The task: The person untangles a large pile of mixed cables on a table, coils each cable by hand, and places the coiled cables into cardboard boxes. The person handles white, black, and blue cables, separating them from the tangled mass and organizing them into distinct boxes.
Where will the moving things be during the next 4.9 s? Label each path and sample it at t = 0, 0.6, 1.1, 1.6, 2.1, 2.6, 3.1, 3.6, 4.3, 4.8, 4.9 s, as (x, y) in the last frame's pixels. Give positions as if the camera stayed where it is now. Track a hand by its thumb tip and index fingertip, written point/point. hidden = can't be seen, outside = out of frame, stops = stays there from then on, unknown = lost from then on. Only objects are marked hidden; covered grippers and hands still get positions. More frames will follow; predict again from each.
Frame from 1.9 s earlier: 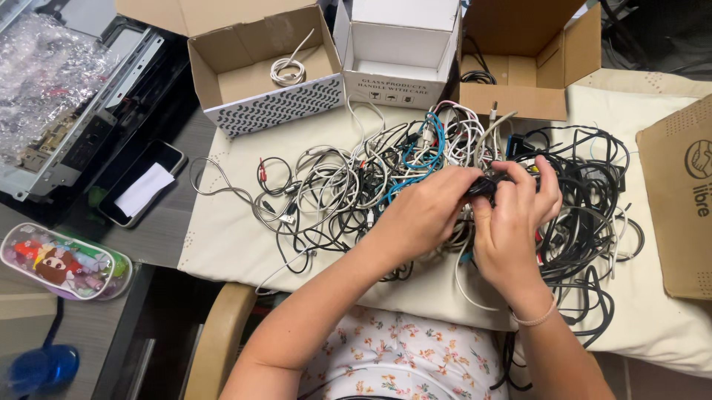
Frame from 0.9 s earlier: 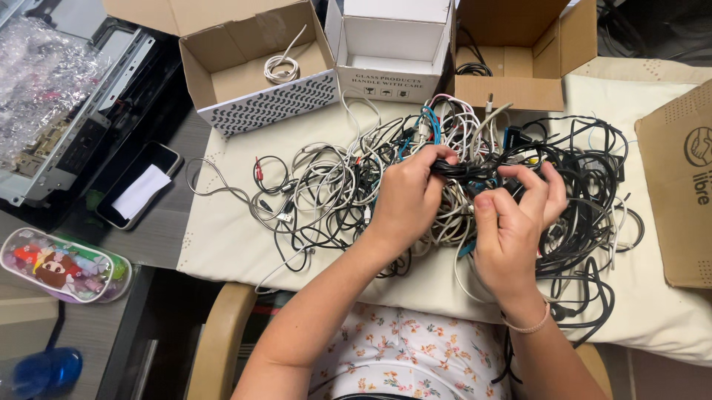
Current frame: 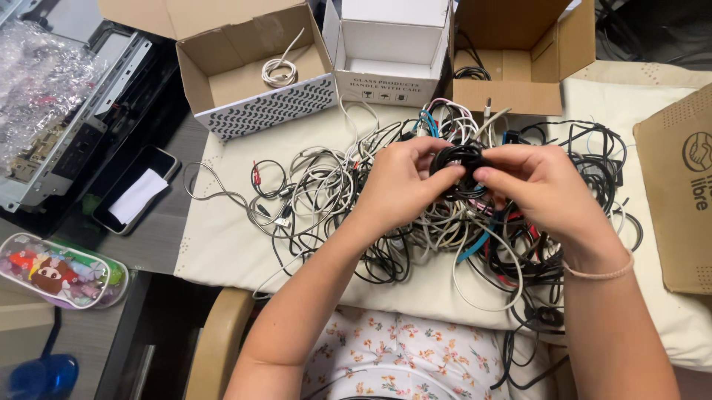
black cable: (457, 170) (509, 39) (511, 66) stops
grey-beige cable with dark plugs: hidden hidden hidden hidden hidden (491, 168) (512, 93) (514, 114) (598, 66) outside outside
left hand: (461, 170)/(454, 154) (477, 181)/(485, 174) (480, 189)/(482, 187) (440, 191)/(444, 183) (438, 227)/(437, 225) (492, 204)/(485, 140) (473, 119)/(483, 136) (480, 77)/(501, 95) (473, 159)/(480, 142) (473, 141)/(436, 92) (453, 122)/(395, 81)
right hand: (478, 175)/(471, 166) (519, 38)/(519, 43) (534, 52)/(531, 49) (536, 77)/(517, 76) (483, 228)/(487, 203) (500, 176)/(494, 173) (529, 94)/(514, 101) (478, 151)/(464, 150) (620, 33)/(590, 54) outside outside

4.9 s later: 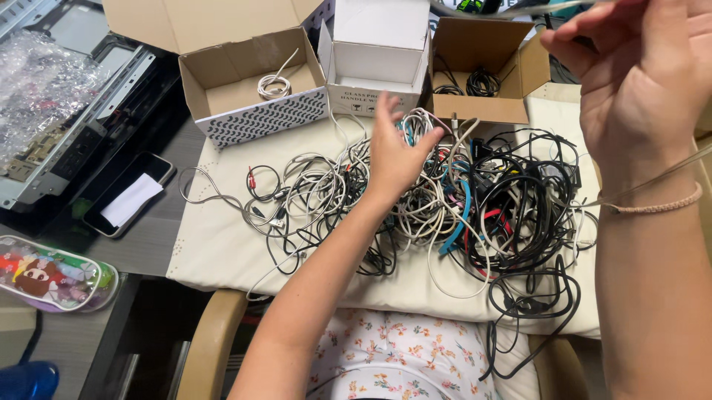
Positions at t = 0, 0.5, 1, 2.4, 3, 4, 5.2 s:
grey-beige cable with dark plugs: (656, 176) (544, 60) (418, 182) (441, 196) (430, 180) (401, 150) (430, 173)
left hand: (435, 127)/(385, 93) (398, 133)/(408, 155) (418, 176)/(439, 180) (449, 210)/(471, 217) (437, 183)/(426, 191) (423, 159)/(433, 150) (424, 154)/(450, 159)
right hand: outside/(617, 8) (623, 33)/(612, 33) (482, 165)/(445, 131) (444, 180)/(431, 186) (449, 215)/(449, 217) (432, 217)/(428, 219) (442, 192)/(436, 199)

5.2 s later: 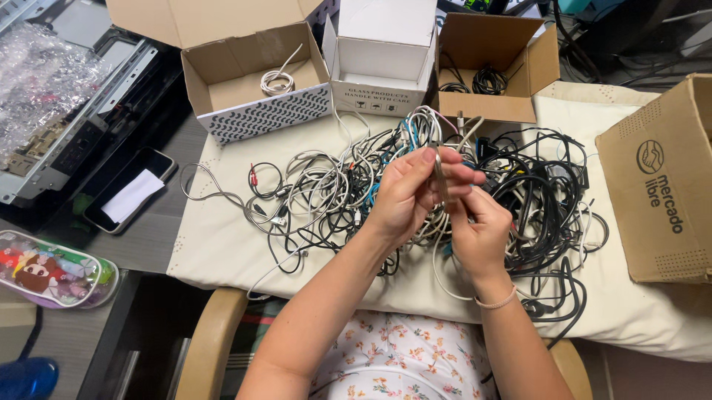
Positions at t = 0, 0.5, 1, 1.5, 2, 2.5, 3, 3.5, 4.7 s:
grey-beige cable with dark plugs: (438, 172) (424, 142) (460, 213) (452, 190) (421, 170) (443, 217) (457, 230) (444, 230) (454, 227)
left hand: (433, 153)/(459, 158) (438, 148)/(451, 142) (466, 204)/(444, 226) (430, 162)/(428, 200) (407, 146)/(421, 171) (447, 205)/(435, 230) (447, 220)/(450, 244) (453, 233)/(448, 245) (452, 210)/(457, 213)
right hand: (449, 192)/(443, 199) (450, 210)/(445, 206) (471, 220)/(485, 223) (463, 201)/(451, 213) (442, 227)/(439, 208) (453, 237)/(440, 224) (442, 243)/(451, 209) (450, 234)/(452, 210) (462, 209)/(465, 193)

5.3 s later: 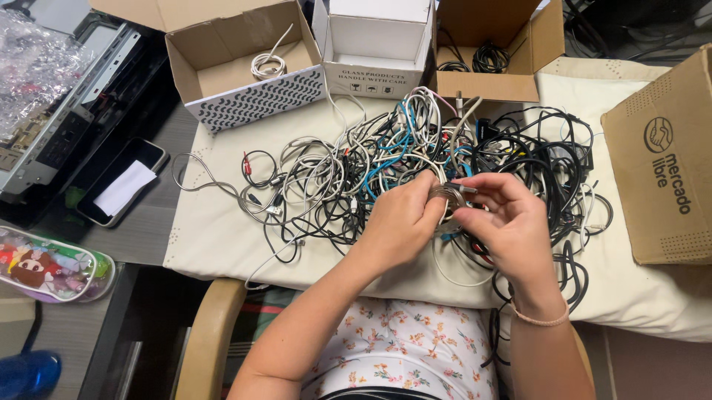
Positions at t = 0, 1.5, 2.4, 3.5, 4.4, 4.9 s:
grey-beige cable with dark plugs: (448, 202) (448, 207) (452, 195) (409, 150) (459, 205) (445, 194)
left hand: (441, 199)/(433, 202) (454, 180)/(439, 216) (452, 172)/(437, 197) (404, 143)/(420, 156) (465, 191)/(456, 222) (466, 198)/(439, 206)
right hand: (455, 211)/(469, 183) (470, 186)/(459, 186) (441, 199)/(457, 186) (439, 244)/(432, 231) (451, 220)/(446, 192) (459, 206)/(444, 204)

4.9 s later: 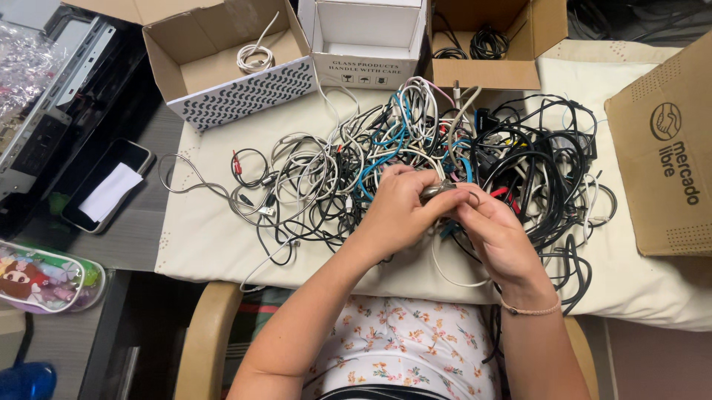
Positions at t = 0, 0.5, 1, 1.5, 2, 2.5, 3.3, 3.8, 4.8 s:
grey-beige cable with dark plugs: (444, 193) (440, 193) (438, 196) (436, 196) (456, 219) (442, 210) (260, 51) (299, 70) hidden
left hand: (466, 198)/(437, 207) (449, 167)/(432, 189) (458, 171)/(439, 156) (435, 160)/(424, 189) (466, 195)/(454, 217) (430, 204)/(432, 190) (253, 56)/(251, 36) (296, 71)/(291, 61) (408, 134)/(390, 128)
right hand: (458, 205)/(443, 203) (432, 208)/(454, 188) (459, 222)/(460, 222) (473, 197)/(476, 191) (478, 187)/(470, 184) (461, 171)/(451, 171) (262, 27)/(259, 16) (294, 34)/(283, 14) (459, 212)/(440, 198)

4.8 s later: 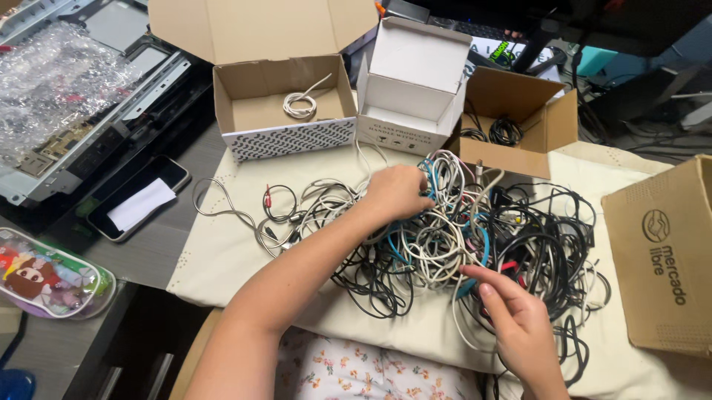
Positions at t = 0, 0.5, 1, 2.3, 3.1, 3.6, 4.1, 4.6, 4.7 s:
white cable: (445, 181) (455, 155) (464, 163) (455, 225) (520, 265) (457, 197) (481, 220) (486, 230) (485, 239)
left hand: (436, 203)/(419, 194) (440, 136)/(444, 151) (420, 113)/(438, 121) (343, 186)/(359, 195) (459, 304)/(450, 321) (457, 200)/(466, 191) (476, 212)/(491, 216) (479, 228)/(503, 243) (483, 232)/(507, 242)
right hand: (484, 286)/(465, 269) (503, 304)/(490, 286) (510, 218)/(497, 227) (549, 236)/(540, 227) (545, 180)/(531, 145) (484, 203)/(459, 220) (500, 217)/(489, 234) (498, 199)/(496, 227) (492, 197)/(484, 223)

